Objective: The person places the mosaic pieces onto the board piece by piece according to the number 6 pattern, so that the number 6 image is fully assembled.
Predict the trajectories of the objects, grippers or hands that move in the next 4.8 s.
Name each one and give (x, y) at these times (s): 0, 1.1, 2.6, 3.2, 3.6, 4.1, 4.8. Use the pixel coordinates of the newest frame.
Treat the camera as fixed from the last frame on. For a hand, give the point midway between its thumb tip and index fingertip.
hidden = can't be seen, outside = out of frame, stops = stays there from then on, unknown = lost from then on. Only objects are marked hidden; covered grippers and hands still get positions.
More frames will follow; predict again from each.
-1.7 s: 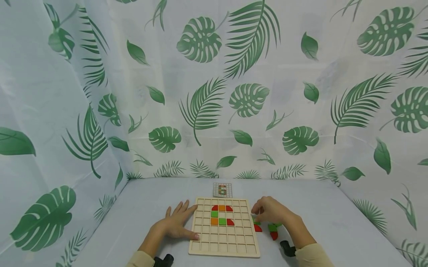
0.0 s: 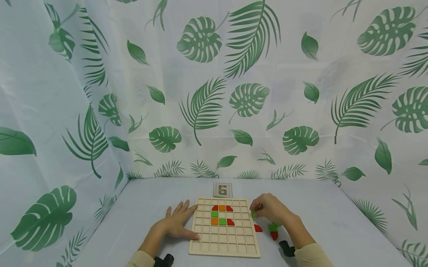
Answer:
green square tile: (253, 214) (241, 209) (218, 215) (215, 224) (215, 227) stops
right hand: (259, 214) (247, 206) (225, 213) (221, 221) (221, 223) (221, 226) (221, 229)

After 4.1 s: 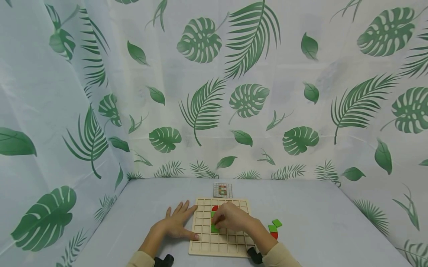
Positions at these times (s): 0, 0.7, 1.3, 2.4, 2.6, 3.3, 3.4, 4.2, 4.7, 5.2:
right hand: (220, 226) (221, 229) (220, 229) (224, 217) (225, 215) (238, 209) (242, 208) (259, 203) (266, 203) (273, 206)

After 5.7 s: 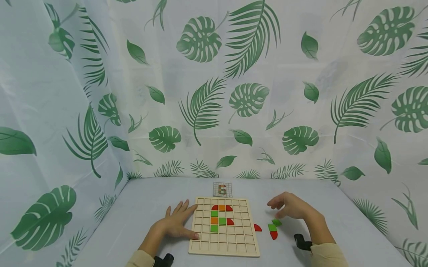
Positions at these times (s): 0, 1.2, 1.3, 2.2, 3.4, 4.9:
green square tile: (276, 222) (275, 221) (275, 221) (274, 218) (266, 208) (248, 207)
right hand: (278, 212) (282, 222) (282, 222) (281, 219) (270, 207) (253, 204)

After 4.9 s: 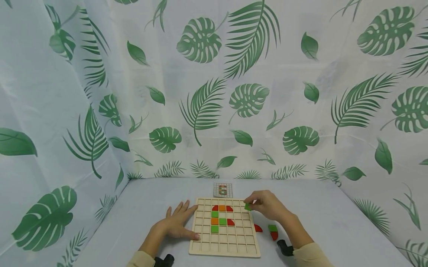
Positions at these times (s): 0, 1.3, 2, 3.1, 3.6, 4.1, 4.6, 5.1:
green square tile: (248, 207) (234, 220) (231, 226) (231, 230) stops
right hand: (253, 205) (239, 218) (237, 225) (237, 229) (237, 230) (236, 226) (243, 216) (249, 213)

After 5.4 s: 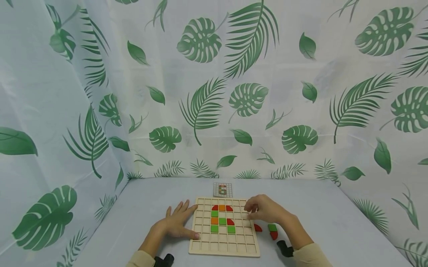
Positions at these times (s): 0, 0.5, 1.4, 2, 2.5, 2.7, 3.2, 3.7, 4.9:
red quarter-circle tile: (257, 228) (257, 228) (256, 227) (256, 225) (255, 223) (255, 221) (247, 205) (244, 204) (225, 213)
right hand: (253, 214) (258, 217) (263, 227) (263, 226) (262, 224) (261, 221) (252, 207) (247, 206) (230, 212)

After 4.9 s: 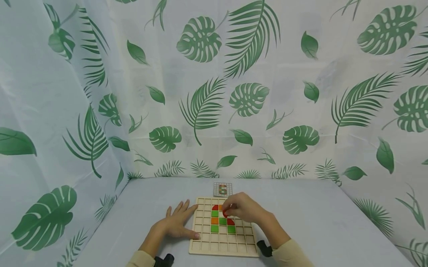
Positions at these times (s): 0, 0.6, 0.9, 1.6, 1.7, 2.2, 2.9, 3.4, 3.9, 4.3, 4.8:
red quarter-circle tile: (225, 213) (217, 220) (217, 224) (216, 235) stops
right hand: (230, 212) (222, 217) (221, 222) (219, 231) (219, 232) (219, 234) (220, 236) (220, 237) (221, 238) (222, 238) (223, 232)

